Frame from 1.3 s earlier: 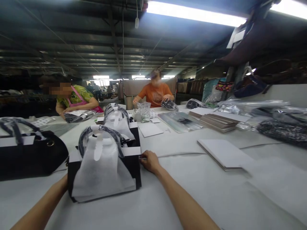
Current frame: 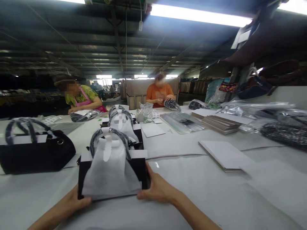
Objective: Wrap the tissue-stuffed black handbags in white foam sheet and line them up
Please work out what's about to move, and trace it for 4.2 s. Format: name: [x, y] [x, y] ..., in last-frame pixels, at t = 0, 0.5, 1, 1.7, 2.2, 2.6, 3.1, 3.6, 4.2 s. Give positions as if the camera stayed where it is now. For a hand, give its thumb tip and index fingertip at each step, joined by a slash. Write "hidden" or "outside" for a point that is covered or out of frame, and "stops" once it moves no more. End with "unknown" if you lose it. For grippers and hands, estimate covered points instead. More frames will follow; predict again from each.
black handbag wrapped in white foam: [112, 170] [118, 153] [117, 144] [118, 141] [117, 141] [115, 143] [113, 142] [114, 142] [115, 142]
left hand: [92, 191]/[92, 173] [103, 169]/[96, 154] [102, 159]/[97, 145] [106, 153]/[104, 151] [104, 157]/[101, 168] [102, 156]/[100, 168] [98, 154]/[99, 167] [100, 156]/[100, 168] [102, 163]/[104, 167]
right hand: [141, 192]/[142, 161] [139, 170]/[141, 155] [136, 160]/[138, 147] [134, 153]/[138, 150] [135, 151]/[143, 159] [127, 169]/[130, 164] [122, 168]/[127, 167] [115, 172]/[118, 162] [110, 174]/[115, 164]

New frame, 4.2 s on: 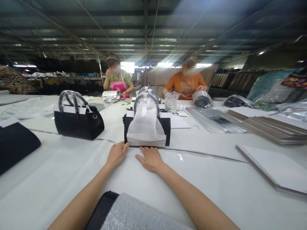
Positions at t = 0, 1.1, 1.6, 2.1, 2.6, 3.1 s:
black handbag wrapped in white foam: [137, 215] [137, 215] [147, 221] [159, 228] [157, 166] [147, 158]
left hand: [129, 143]/[129, 147] [132, 151]/[131, 150] outside/[89, 205] outside/[113, 229] [132, 188]/[130, 165] [125, 173]/[122, 161]
right hand: [136, 155]/[139, 147] [175, 150]/[169, 148] unknown

